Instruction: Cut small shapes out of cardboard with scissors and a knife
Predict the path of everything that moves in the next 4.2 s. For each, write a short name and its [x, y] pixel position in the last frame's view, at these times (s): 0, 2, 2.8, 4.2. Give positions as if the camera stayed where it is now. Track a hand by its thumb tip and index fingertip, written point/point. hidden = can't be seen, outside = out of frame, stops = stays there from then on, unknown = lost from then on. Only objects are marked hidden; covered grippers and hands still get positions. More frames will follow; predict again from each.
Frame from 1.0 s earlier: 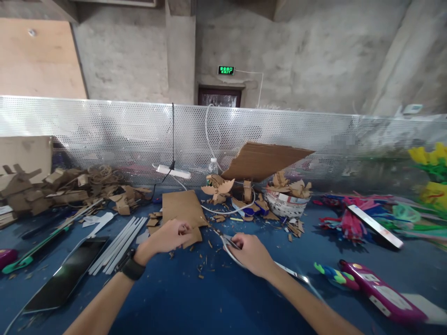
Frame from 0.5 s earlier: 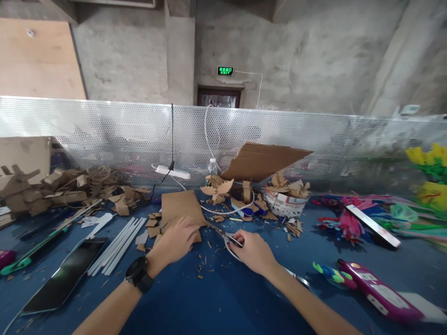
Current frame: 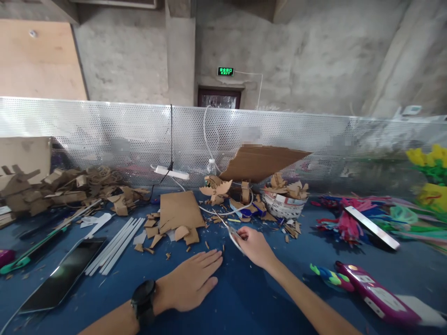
silver scissors: [231, 233] [228, 232] [227, 238] [228, 248]
brown cardboard sheet: [181, 210] [180, 201] [186, 181] [208, 189]
left hand: [217, 281]/[226, 260] [197, 228]/[190, 235] [197, 216]/[195, 224] [202, 227]/[200, 243]
right hand: [231, 233]/[235, 238] [218, 228]/[228, 250] [227, 242]/[229, 252] [223, 255]/[239, 263]

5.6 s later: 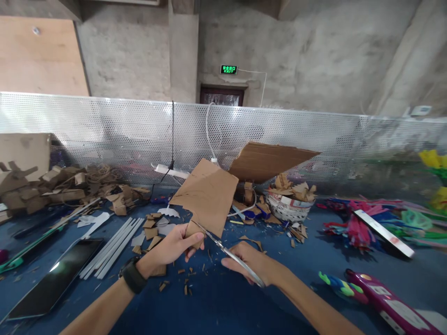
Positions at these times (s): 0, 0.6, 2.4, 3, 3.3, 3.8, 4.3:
brown cardboard sheet: [206, 195] [201, 210] [200, 216] [192, 211] stops
small cardboard piece: hidden [196, 233] [182, 219] [198, 223] [197, 225] stops
left hand: [204, 233]/[202, 248] [205, 236]/[204, 252] [190, 215]/[192, 222] [202, 226]/[197, 225] [201, 224]/[197, 227] [205, 225]/[198, 239] [206, 224]/[201, 235]

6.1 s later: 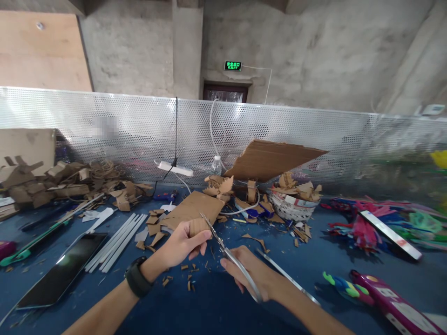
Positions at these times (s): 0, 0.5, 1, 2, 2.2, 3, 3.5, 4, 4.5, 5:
left hand: [211, 229]/[202, 253] [215, 240]/[198, 261] [211, 236]/[204, 250] [209, 237]/[207, 249] [211, 236]/[209, 248] [204, 222]/[199, 234] [211, 224]/[206, 239] [211, 223]/[204, 237] [211, 224]/[205, 239] [212, 225]/[204, 241]
right hand: [218, 260]/[235, 278] [219, 263]/[238, 277] [217, 259]/[235, 280] [226, 267]/[240, 288] [226, 261]/[237, 282] [225, 247]/[238, 277] [228, 253]/[236, 276] [229, 254]/[233, 276] [227, 258]/[234, 277] [224, 257]/[235, 282]

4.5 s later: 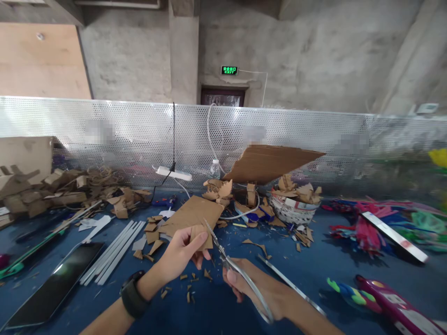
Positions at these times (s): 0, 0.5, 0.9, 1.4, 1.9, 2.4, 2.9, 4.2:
small cardboard piece: [201, 235] [200, 236] [201, 234] [198, 231] [204, 242] [199, 230] stops
left hand: [209, 231]/[204, 246] [210, 232]/[203, 248] [210, 231]/[204, 243] [208, 227]/[204, 235] [214, 236]/[204, 247] [205, 225]/[200, 226] [205, 223]/[203, 230] [208, 231]/[202, 243]

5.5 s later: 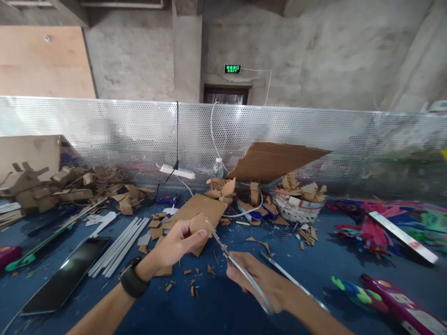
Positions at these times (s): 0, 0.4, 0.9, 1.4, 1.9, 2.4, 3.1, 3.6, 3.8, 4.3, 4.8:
small cardboard piece: [200, 225] [200, 224] [202, 224] [205, 228] [204, 227] [207, 230] [208, 232] [212, 236] [212, 236] [213, 239] [214, 240]
left hand: [208, 230]/[197, 242] [208, 229]/[196, 245] [212, 227]/[200, 247] [215, 231]/[204, 247] [210, 224]/[205, 246] [213, 228]/[208, 248] [215, 230]/[207, 249] [217, 233]/[211, 254] [216, 233]/[211, 253] [219, 236]/[214, 257] [220, 237]/[216, 258]

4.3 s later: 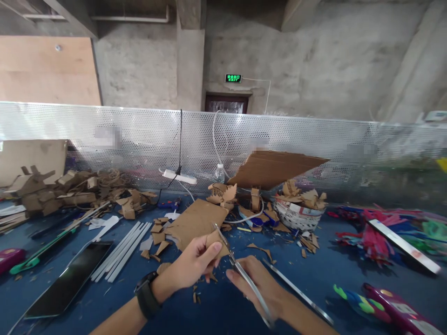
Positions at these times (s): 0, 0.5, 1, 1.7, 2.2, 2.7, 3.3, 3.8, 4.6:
silver scissors: [239, 268] [237, 267] [235, 262] [235, 253] [240, 249] [237, 256] [240, 258] [239, 260] [237, 260]
small cardboard piece: [216, 245] [217, 246] [220, 250] [208, 232] [203, 231] [201, 224] [206, 228] [208, 231] [204, 228]
left hand: [222, 242]/[216, 264] [223, 243]/[218, 264] [225, 246]/[219, 265] [217, 235]/[209, 241] [214, 229]/[205, 233] [205, 221]/[203, 226] [208, 225]/[205, 233] [212, 228]/[210, 236] [209, 221]/[200, 233]
right hand: [224, 271]/[244, 286] [222, 270]/[239, 286] [222, 260]/[233, 287] [222, 255]/[236, 266] [226, 247]/[240, 267] [224, 257]/[239, 280] [232, 260]/[234, 281] [230, 262]/[235, 288] [226, 260]/[240, 285]

